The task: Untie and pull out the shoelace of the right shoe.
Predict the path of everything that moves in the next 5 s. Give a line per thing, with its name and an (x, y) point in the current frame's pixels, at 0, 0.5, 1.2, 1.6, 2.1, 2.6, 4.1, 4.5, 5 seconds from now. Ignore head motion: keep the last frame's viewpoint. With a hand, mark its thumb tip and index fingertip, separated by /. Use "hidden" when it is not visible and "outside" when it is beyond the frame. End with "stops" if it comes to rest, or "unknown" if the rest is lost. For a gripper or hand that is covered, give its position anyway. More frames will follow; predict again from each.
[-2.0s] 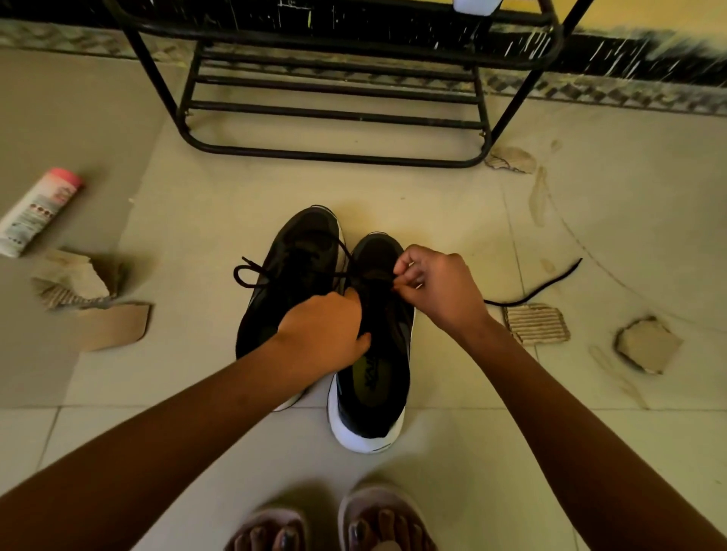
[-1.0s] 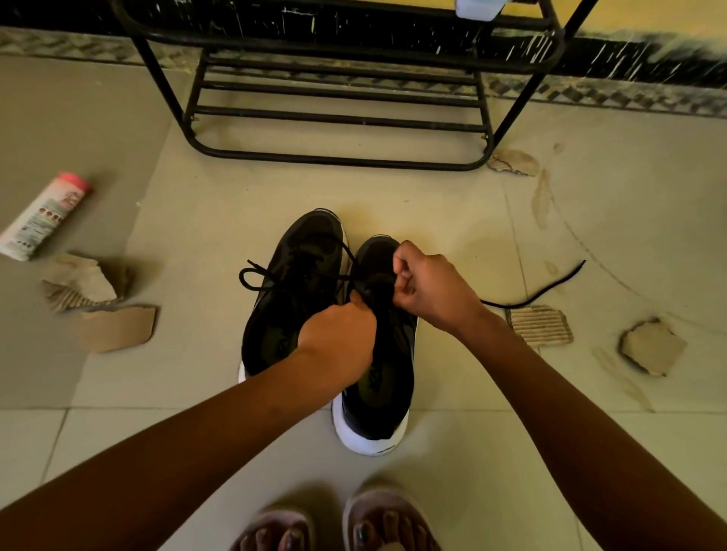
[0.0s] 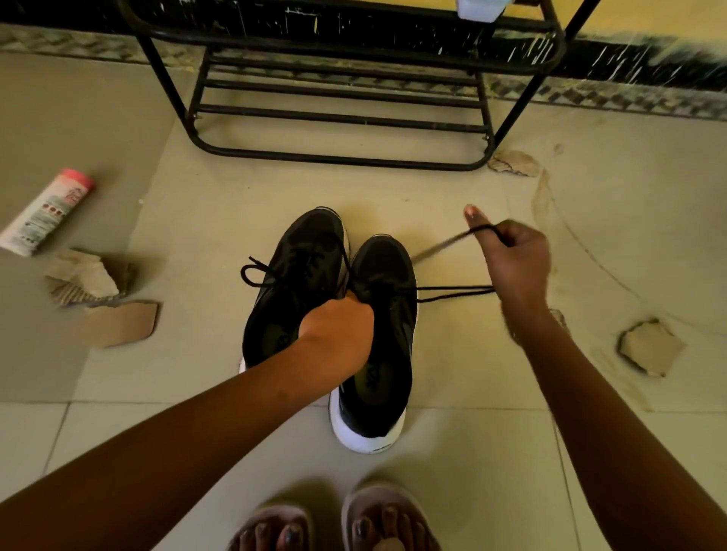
black shoelace: (466, 289) (500, 285) (505, 284) (504, 282) (465, 280) (414, 261) (372, 234) (392, 206) (362, 159)
left hand: (352, 321)/(355, 313) (351, 320)/(354, 311) (386, 307)/(352, 323) (372, 280)/(372, 274) (336, 189)/(336, 187) (303, 216)/(314, 193) (284, 235)/(279, 223) (384, 192)/(390, 184) (291, 11)/(306, 9)
right hand: (472, 205)/(483, 246) (572, 201)/(536, 243) (501, 313)/(507, 267) (374, 345)/(394, 322) (376, 339)/(396, 327) (373, 338)/(391, 327) (375, 318)/(390, 309) (359, 223)/(378, 170) (379, 220)/(363, 244)

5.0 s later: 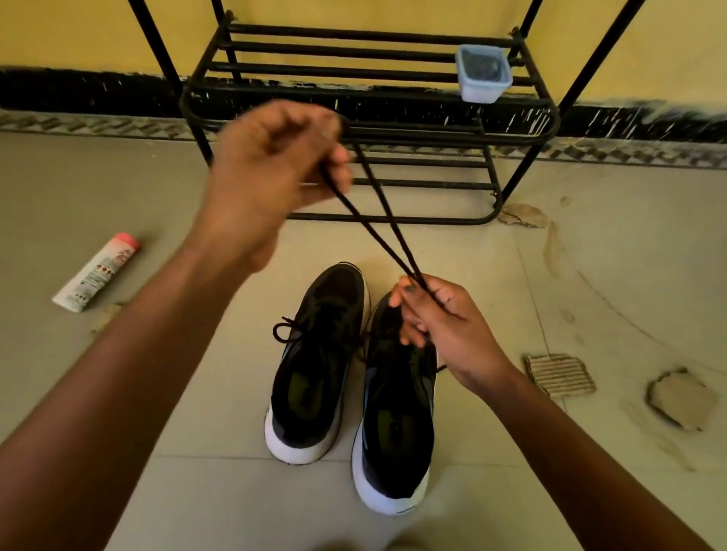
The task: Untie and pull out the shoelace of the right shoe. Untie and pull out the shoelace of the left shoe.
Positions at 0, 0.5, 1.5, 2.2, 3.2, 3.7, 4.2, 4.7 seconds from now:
black shoelace: (386, 233) (408, 287) (405, 280) (449, 303) (501, 366) stops
black sneaker with white sole: (318, 361) (318, 361) (318, 361) (318, 361) (318, 361) (318, 361) (318, 361) (306, 372)
left hand: (331, 128)/(343, 128) (275, 238)/(281, 237) (379, 241)/(400, 250) (411, 319)/(428, 316) (396, 358)/(394, 318) (413, 344)/(405, 318) (308, 323)/(301, 309) (309, 390)/(291, 379)
right hand: (401, 283)/(386, 303) (461, 285)/(450, 285) (425, 323)/(430, 307) (484, 308)/(476, 294) (500, 391)/(517, 364) (424, 387)/(435, 342) (398, 355)/(402, 326) (325, 372)/(334, 347)

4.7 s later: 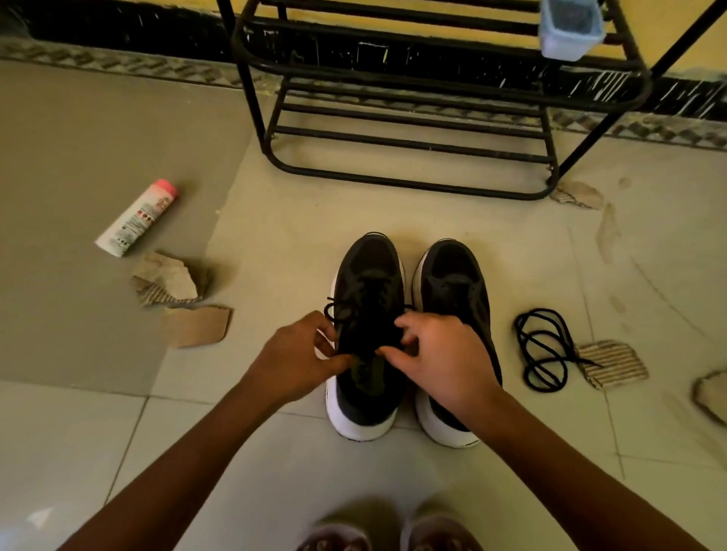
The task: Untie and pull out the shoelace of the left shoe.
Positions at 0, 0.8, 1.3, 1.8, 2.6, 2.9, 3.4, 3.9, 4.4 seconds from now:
black shoelace: (363, 307) (362, 307) (309, 301) (380, 320) (388, 306) (398, 306) (420, 311) (424, 309) (390, 314)
black sneaker with white sole: (367, 335) (364, 336) (367, 336) (366, 336) (371, 338) (374, 341) (375, 341) (381, 344) (381, 347)
left hand: (355, 353)/(336, 341) (354, 305)/(358, 307) (221, 224)/(232, 231) (367, 348)/(362, 299) (361, 321)/(358, 310) (362, 321)/(359, 311) (362, 322)/(357, 311) (372, 325)/(367, 310) (374, 321)/(375, 319)
right hand: (374, 337)/(382, 314) (377, 339)/(380, 307) (380, 338)/(379, 310) (371, 332)/(372, 310) (379, 319)/(378, 324) (389, 303)/(390, 303) (428, 272)/(434, 279) (460, 263)/(485, 266) (394, 342)/(416, 335)

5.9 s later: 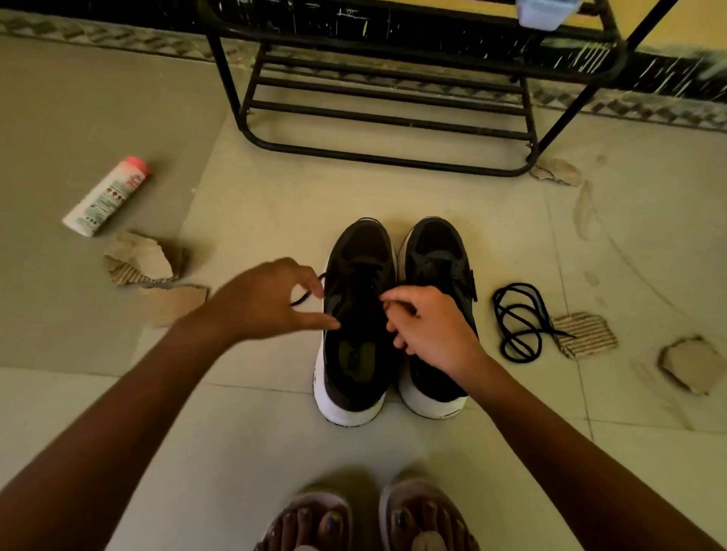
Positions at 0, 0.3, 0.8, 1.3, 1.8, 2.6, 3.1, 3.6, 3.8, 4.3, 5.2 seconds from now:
black shoelace: (354, 284) (351, 283) (357, 282) (357, 284) (366, 281) (383, 279) (461, 258) (398, 280) (399, 279) (399, 281) (321, 265)
left hand: (336, 323)/(325, 293) (354, 312)/(347, 266) (343, 313)/(346, 267) (341, 312)/(344, 267) (339, 315)/(340, 268) (338, 315)/(340, 272) (356, 309)/(343, 269) (352, 289)/(352, 289) (349, 282)/(346, 286) (354, 277)/(346, 286) (183, 191)/(210, 169)
right hand: (385, 303)/(371, 295) (371, 292)/(368, 293) (384, 281)/(378, 281) (363, 305)/(373, 288) (399, 258)/(413, 262) (405, 278)/(420, 262) (531, 225)/(522, 193) (367, 322)/(376, 300) (369, 317)/(372, 296) (370, 318)/(371, 300) (382, 315)/(391, 326)

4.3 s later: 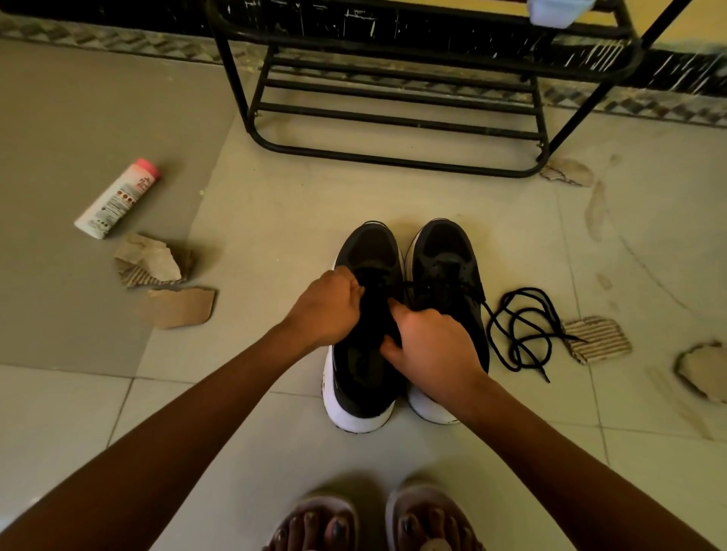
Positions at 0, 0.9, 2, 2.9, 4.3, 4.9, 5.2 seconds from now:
black shoelace: (407, 284) (328, 268) (361, 279) (364, 283) (400, 272) (402, 275) (400, 281)
left hand: (361, 280)/(353, 289) (192, 195)/(218, 172) (345, 321)/(347, 270) (340, 323)/(339, 273) (363, 288)/(354, 281) (355, 270)/(360, 277) (354, 290)/(366, 276)
right hand: (377, 322)/(378, 303) (389, 318)/(398, 329) (390, 274)/(386, 274) (386, 287)/(397, 280) (369, 333)/(382, 303) (373, 319)/(371, 279) (387, 323)/(388, 328)

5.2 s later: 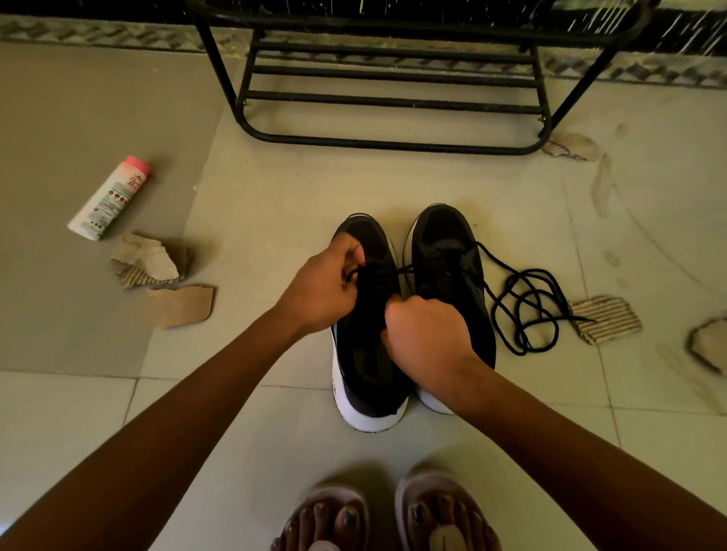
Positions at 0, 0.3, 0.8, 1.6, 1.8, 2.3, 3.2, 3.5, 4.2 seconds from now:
black shoelace: (400, 269) (362, 278) (341, 279) (377, 267) (377, 270) (377, 269) (393, 257) (457, 242) (443, 251)
left hand: (354, 280)/(364, 265) (273, 238)/(292, 226) (283, 198)/(288, 218) (389, 317)/(358, 278) (367, 314)/(348, 256) (339, 324)/(338, 261) (338, 327)/(339, 264) (338, 330)/(341, 265) (361, 274)/(347, 266)
right hand: (388, 313)/(390, 318) (394, 315)/(396, 329) (396, 317)/(405, 331) (403, 273)/(395, 262) (387, 272)/(386, 260) (384, 265)/(397, 253) (418, 267)/(398, 248) (521, 201)/(501, 177) (396, 313)/(391, 276)

